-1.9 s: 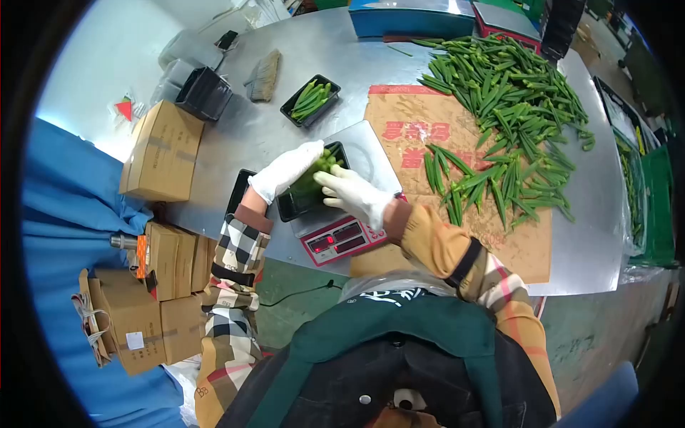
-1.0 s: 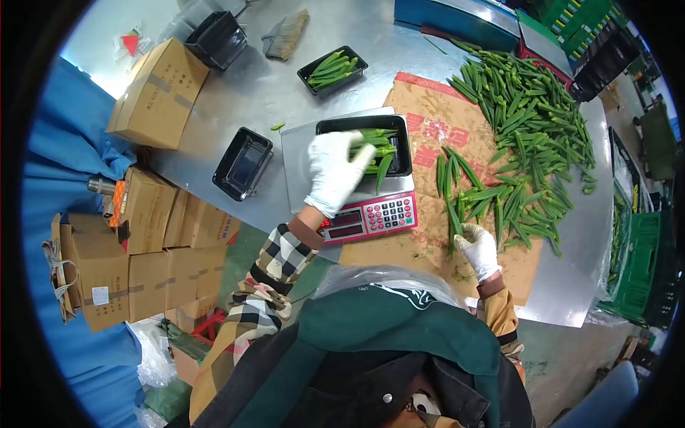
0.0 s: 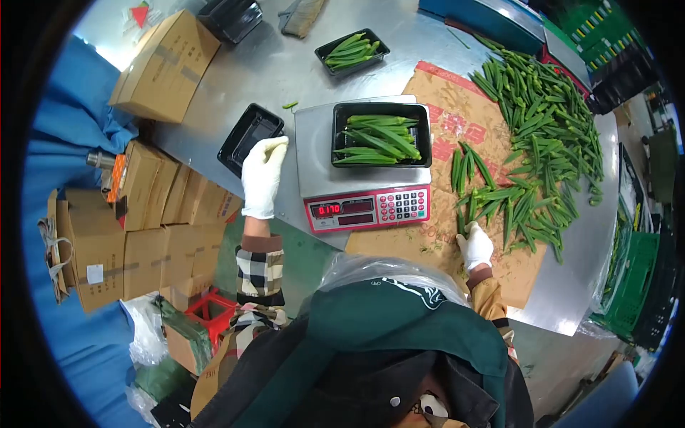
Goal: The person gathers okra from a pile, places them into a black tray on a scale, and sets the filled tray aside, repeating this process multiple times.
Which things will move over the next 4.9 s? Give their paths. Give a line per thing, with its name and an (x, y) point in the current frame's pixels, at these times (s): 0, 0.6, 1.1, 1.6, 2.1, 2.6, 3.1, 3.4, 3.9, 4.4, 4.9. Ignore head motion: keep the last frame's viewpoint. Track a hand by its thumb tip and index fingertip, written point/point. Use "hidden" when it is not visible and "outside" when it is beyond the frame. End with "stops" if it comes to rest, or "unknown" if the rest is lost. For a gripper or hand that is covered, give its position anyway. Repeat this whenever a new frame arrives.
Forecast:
black plastic tray: (381, 135) (381, 135) (382, 134) (363, 61) (350, 47) stops
black plastic tray: (248, 137) (248, 137) (248, 137) (248, 137) (248, 137) (248, 137) (252, 130) (325, 108) (365, 131) (351, 133) (351, 133)
bunch of green okra: (378, 139) (378, 139) (378, 137) (362, 62) (348, 46) stops
left hand: (283, 148)/(284, 141) (338, 136)/(331, 124) (342, 145)/(335, 138) (331, 70)/(331, 74) (289, 75)/(276, 73) (265, 152)/(266, 152) (245, 131)/(245, 133) (328, 133)/(325, 128) (435, 176)/(445, 153) (507, 192)/(508, 186) (488, 155)/(487, 148)
right hand: (458, 236)/(468, 230) (446, 178)/(454, 166) (442, 204)/(446, 196) (474, 245)/(475, 240) (469, 249)/(471, 245) (459, 246)/(462, 241) (463, 252)/(463, 247) (463, 254)/(464, 249) (473, 261)/(474, 256) (509, 244)/(514, 236) (507, 242)/(506, 230)

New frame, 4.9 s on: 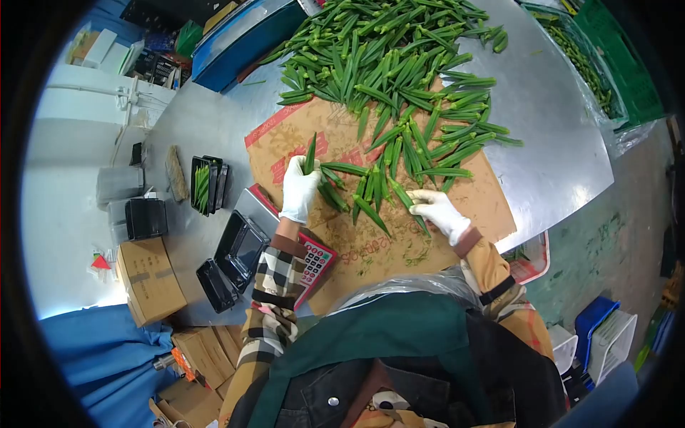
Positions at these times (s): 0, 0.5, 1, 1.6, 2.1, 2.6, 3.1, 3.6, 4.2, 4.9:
bunch of green okra: (311, 156) (345, 156) (338, 173) (346, 203) (337, 177) (327, 172) (322, 213) (231, 259) (236, 256) (254, 242)
left hand: (319, 167)/(315, 162) (343, 166)/(339, 155) (336, 180)/(334, 170) (332, 196)/(333, 193) (321, 181)/(324, 168) (335, 183)/(331, 173) (321, 233)/(306, 197) (217, 266)/(211, 241) (219, 276)/(210, 267) (214, 272)/(202, 261)
right hand: (413, 209)/(407, 197) (448, 183)/(446, 165) (369, 184)/(382, 167) (369, 217)/(373, 203) (378, 184)/(383, 172) (388, 196)/(383, 187) (323, 217)/(317, 209) (243, 254)/(250, 240) (373, 197)/(380, 184) (262, 231)/(246, 215)

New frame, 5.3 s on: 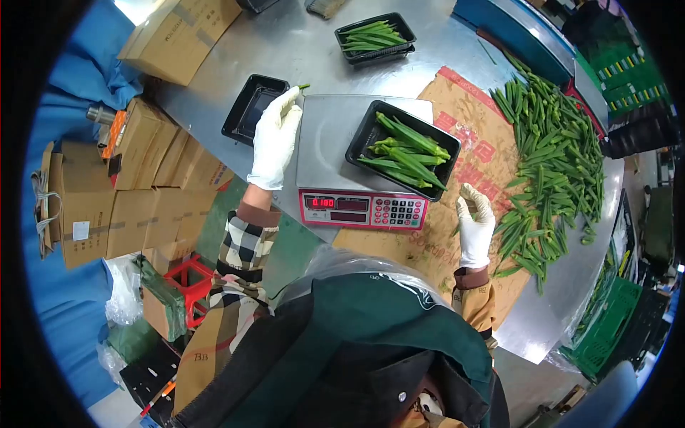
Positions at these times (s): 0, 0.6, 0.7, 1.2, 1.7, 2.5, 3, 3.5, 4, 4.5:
black plastic tray: (404, 150) (402, 149) (404, 147) (399, 103) (376, 66) (391, 40) stops
black plastic tray: (254, 109) (254, 109) (254, 109) (254, 109) (254, 109) (258, 108) (261, 109) (362, 128) (362, 150) (362, 150)
bunch of green okra: (406, 153) (404, 153) (404, 151) (401, 105) (375, 66) (393, 36) stops
left hand: (298, 111)/(295, 91) (338, 129)/(343, 117) (357, 137)/(358, 125) (354, 97)/(356, 97) (345, 68)/(345, 64) (275, 103)/(270, 107) (264, 121)/(261, 122) (338, 153)/(343, 146) (495, 243)/(493, 232) (499, 208)/(501, 202)
right hand: (459, 202)/(464, 187) (432, 186)/(438, 173) (425, 181)/(430, 166) (467, 203)/(473, 190) (463, 223)/(468, 211) (462, 261)/(465, 253) (460, 271)/(463, 264) (501, 279)/(506, 278) (506, 277)/(512, 276) (522, 267)/(530, 261)

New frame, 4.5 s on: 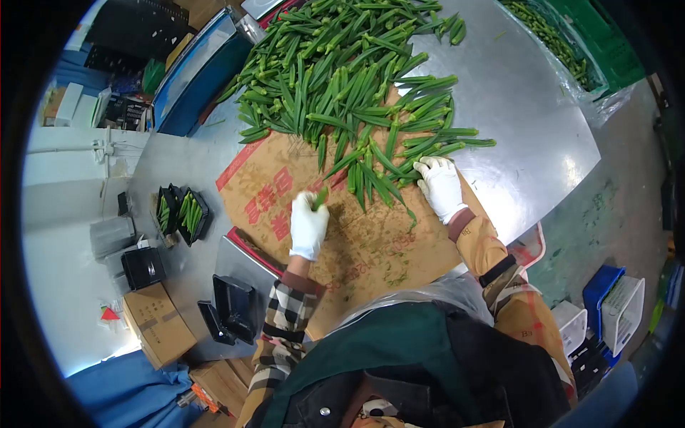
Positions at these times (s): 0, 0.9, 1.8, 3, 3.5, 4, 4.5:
bunch of green okra: (319, 199) (318, 197) (373, 176) (382, 199) (419, 219) (377, 166) (371, 207)
left hand: (320, 206)/(315, 201) (325, 195)/(322, 188) (380, 191)/(359, 170) (378, 207)/(371, 193) (407, 219)/(414, 209) (376, 176)/(367, 157) (373, 206)/(384, 191)
right hand: (421, 180)/(418, 167) (396, 169)/(401, 153) (406, 177)/(402, 173) (455, 199)/(452, 196) (436, 185)/(442, 177) (429, 168)/(426, 164) (420, 192)/(420, 170)

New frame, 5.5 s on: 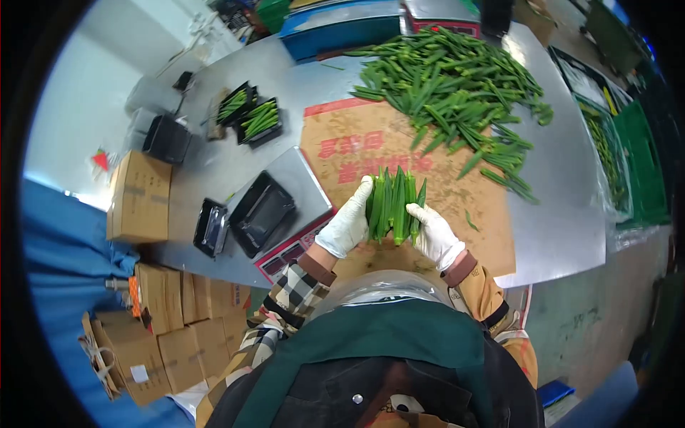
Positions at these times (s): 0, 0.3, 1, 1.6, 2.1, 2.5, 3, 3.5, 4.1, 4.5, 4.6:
black plastic tray: (262, 213) (262, 213) (262, 213) (261, 209) (249, 159) stops
black plastic tray: (211, 227) (211, 227) (211, 227) (211, 227) (211, 227) (211, 227) (211, 225) (204, 222) (254, 196) (263, 198) (262, 195)
bunch of green okra: (393, 205) (294, 200) (259, 215) (262, 211) (249, 159) stops
left hand: (369, 179)/(392, 181) (273, 179)/(287, 179) (192, 221)/(205, 220) (247, 237)/(248, 234) (230, 179)/(232, 174) (213, 201)/(204, 196) (217, 246)/(216, 246) (199, 232)/(197, 235) (245, 232)/(240, 228) (261, 220)/(258, 197) (284, 205)/(286, 181)
right hand: (410, 205)/(398, 202) (297, 199)/(290, 193) (429, 243)/(420, 237) (407, 230)/(401, 226) (420, 236)/(417, 232) (416, 239)/(414, 236) (404, 235)/(401, 232) (405, 237)/(401, 234) (411, 238)/(407, 234) (421, 239)/(418, 233) (428, 238)/(425, 232)

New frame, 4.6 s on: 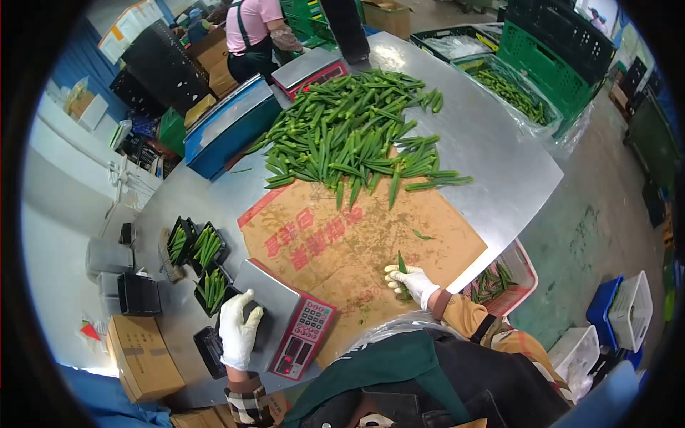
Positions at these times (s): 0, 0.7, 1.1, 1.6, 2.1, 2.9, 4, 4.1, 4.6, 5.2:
bunch of green okra: hidden hidden (394, 189) (384, 169) (393, 170) (425, 166) (378, 201) (382, 207) (388, 238) (263, 305)
left hand: (258, 314)/(249, 295) (391, 179)/(388, 176) (390, 196)/(391, 185) (379, 175)/(383, 165) (388, 177)/(389, 165) (418, 172)/(419, 165) (388, 203)/(386, 194) (392, 210)/(389, 200) (387, 244)/(377, 224) (250, 302)/(258, 289)
right hand: (392, 273)/(387, 269) (465, 182)/(465, 172) (466, 194)/(463, 193) (521, 232)/(520, 228) (453, 182)/(449, 174) (451, 177)/(446, 166) (439, 179)/(438, 178) (441, 188)/(432, 186) (402, 244)/(396, 233) (265, 304)/(260, 298)

